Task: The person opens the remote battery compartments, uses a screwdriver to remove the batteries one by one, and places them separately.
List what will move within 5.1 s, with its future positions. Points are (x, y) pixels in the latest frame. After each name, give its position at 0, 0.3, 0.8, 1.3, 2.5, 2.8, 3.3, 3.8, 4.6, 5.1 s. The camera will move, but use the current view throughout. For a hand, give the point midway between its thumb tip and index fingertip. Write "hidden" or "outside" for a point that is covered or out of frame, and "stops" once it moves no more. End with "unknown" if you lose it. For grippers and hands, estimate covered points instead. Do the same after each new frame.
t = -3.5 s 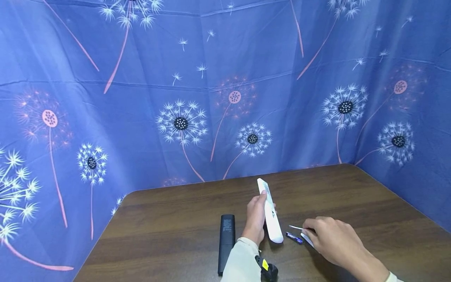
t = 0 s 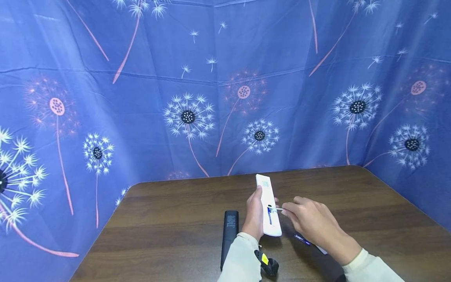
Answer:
right hand: (290, 214) (290, 217) (289, 211) (289, 211) (292, 217) (291, 217) (293, 217) (294, 217) (296, 218) (298, 218)

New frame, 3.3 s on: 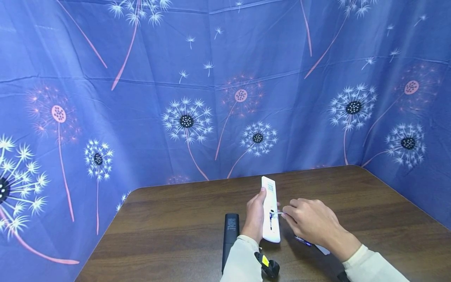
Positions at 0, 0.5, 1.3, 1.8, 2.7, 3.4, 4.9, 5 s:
blue battery: (271, 220) (271, 220) (272, 220) (273, 220) (274, 220) (274, 220) (338, 270) (338, 270)

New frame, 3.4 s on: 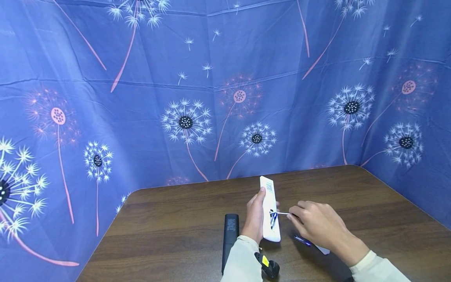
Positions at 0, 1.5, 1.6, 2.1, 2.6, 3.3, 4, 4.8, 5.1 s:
yellow-handled screwdriver: (300, 215) (300, 218) (301, 218) (302, 214) (311, 208) (329, 205) (335, 208) (335, 217) (333, 220)
blue battery: (273, 220) (337, 269) stops
right hand: (296, 218) (296, 220) (296, 220) (297, 216) (306, 209) (325, 208) (334, 210) (332, 214) (330, 214)

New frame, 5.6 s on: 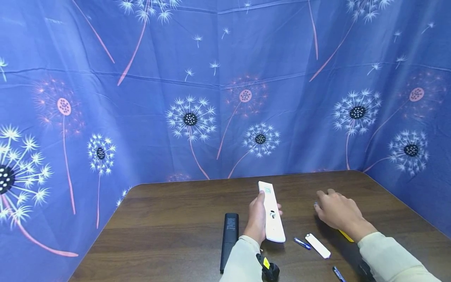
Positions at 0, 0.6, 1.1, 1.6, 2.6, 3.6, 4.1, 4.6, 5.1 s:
white remote control: (272, 211) (272, 212) (273, 212) (273, 213) (274, 214) (280, 218) (283, 225) (280, 230) (279, 235)
left hand: (270, 194) (270, 194) (271, 194) (271, 195) (275, 195) (276, 197) (264, 191) (258, 193) (244, 202)
right hand: (324, 204) (306, 209) (301, 212) (292, 211) (281, 210) (282, 208) (282, 215) (277, 223) (277, 231)

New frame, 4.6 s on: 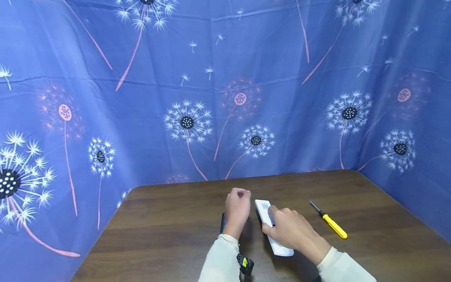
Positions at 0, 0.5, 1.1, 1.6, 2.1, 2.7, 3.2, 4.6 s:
white remote control: (273, 228) (273, 234) (268, 239) (267, 239) (269, 235) stops
black remote control: (223, 227) (223, 227) (223, 227) (223, 227) (220, 241) (226, 237) (233, 222) (240, 213)
left hand: (252, 193) (239, 201) (233, 207) (230, 210) (234, 220) (237, 222) (237, 210) (237, 195)
right hand: (271, 221) (271, 229) (270, 235) (269, 235) (258, 225) (249, 229) (240, 230) (244, 214)

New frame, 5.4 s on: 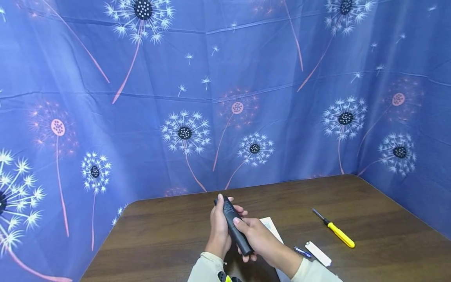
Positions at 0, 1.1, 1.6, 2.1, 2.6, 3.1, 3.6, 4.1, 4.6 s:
left hand: (230, 197) (225, 196) (221, 197) (220, 196) (222, 198) (218, 198) stops

